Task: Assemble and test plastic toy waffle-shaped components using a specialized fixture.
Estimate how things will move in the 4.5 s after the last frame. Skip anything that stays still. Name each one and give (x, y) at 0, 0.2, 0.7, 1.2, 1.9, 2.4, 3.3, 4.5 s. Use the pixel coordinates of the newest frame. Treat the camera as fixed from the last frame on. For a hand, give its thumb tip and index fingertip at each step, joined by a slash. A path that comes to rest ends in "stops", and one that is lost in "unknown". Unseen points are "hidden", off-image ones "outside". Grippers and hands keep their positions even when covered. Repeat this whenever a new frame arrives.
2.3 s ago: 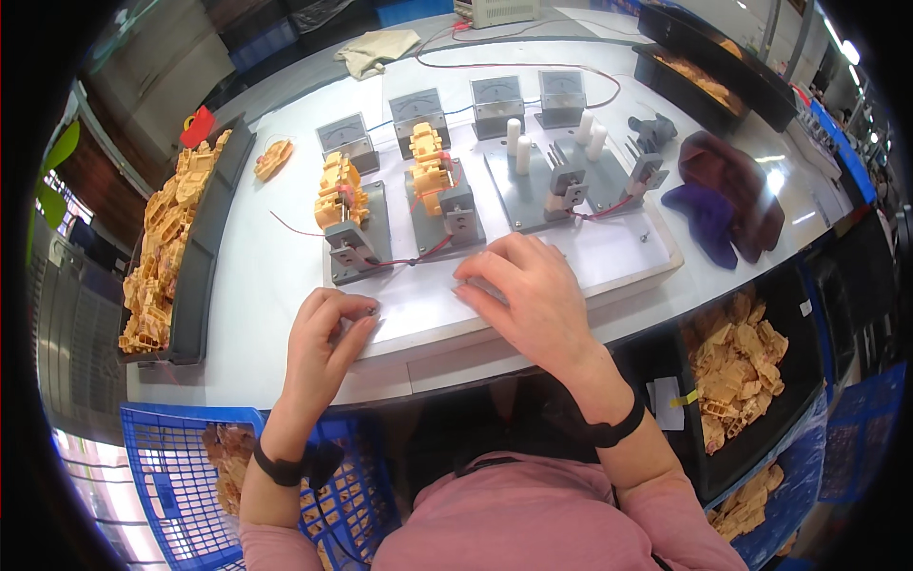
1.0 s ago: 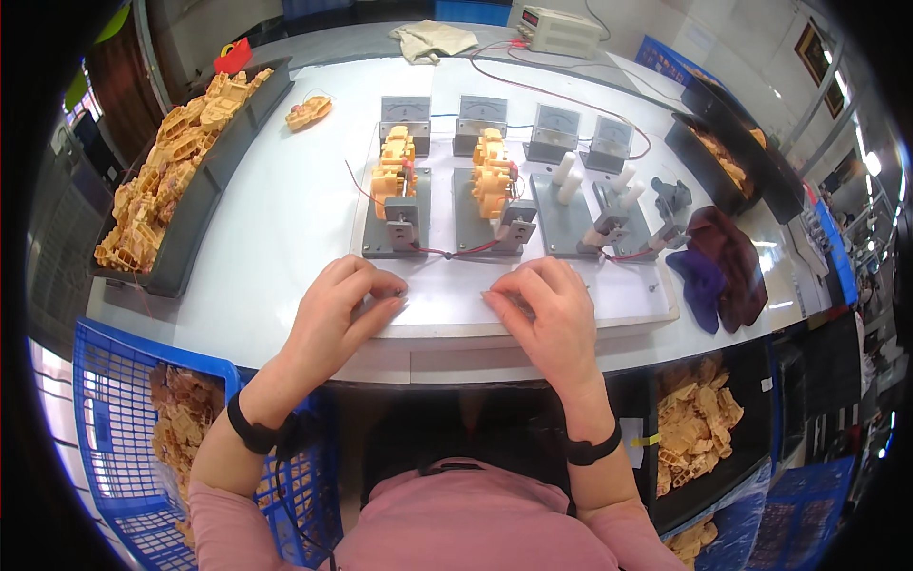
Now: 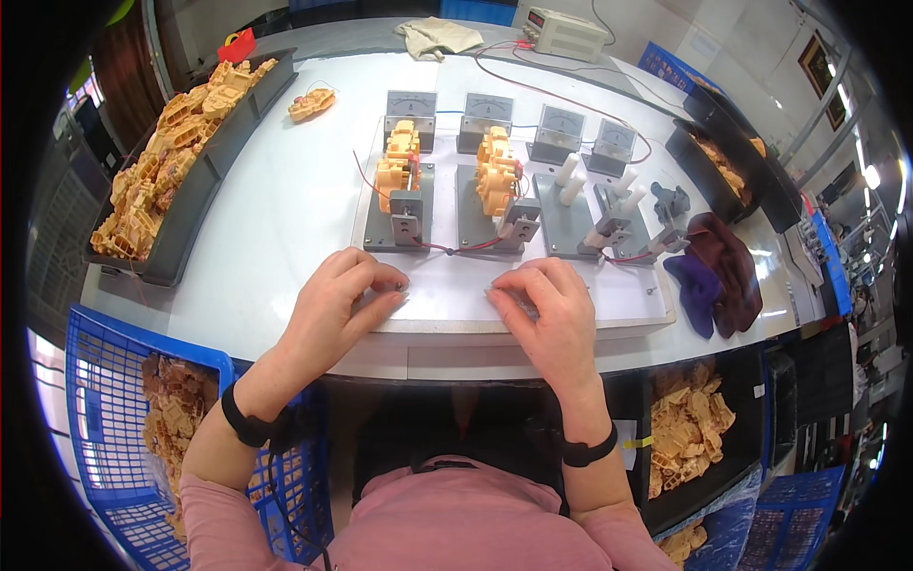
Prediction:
left hand: (396, 298)/(397, 287) (395, 298)/(396, 287) (383, 297)/(387, 284) (373, 293)/(377, 282) (376, 291)/(377, 282) (384, 289)/(385, 279) (389, 294)/(390, 282) (387, 266)/(400, 203)
right hand: (495, 295)/(507, 289) (495, 294)/(506, 288) (490, 292)/(502, 289) (483, 295)/(498, 289) (484, 294)/(500, 289) (488, 291)/(503, 287) (495, 288)/(508, 288) (518, 261)/(549, 218)

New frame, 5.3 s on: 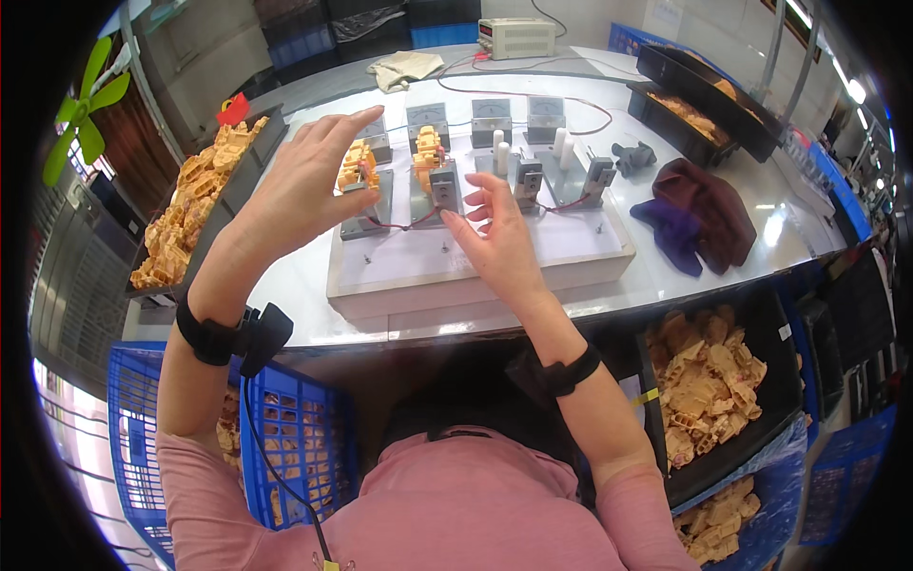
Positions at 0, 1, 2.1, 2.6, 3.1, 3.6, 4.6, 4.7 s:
left hand: (369, 195)/(378, 112) (356, 297)/(346, 287) (357, 302)/(355, 292) stops
right hand: (445, 218)/(468, 182) (441, 246)/(452, 244) (448, 246)/(456, 243) (447, 250)/(457, 249) (448, 251)/(456, 248) (448, 250)/(457, 247) (446, 236)/(455, 236) (445, 237)/(455, 236)

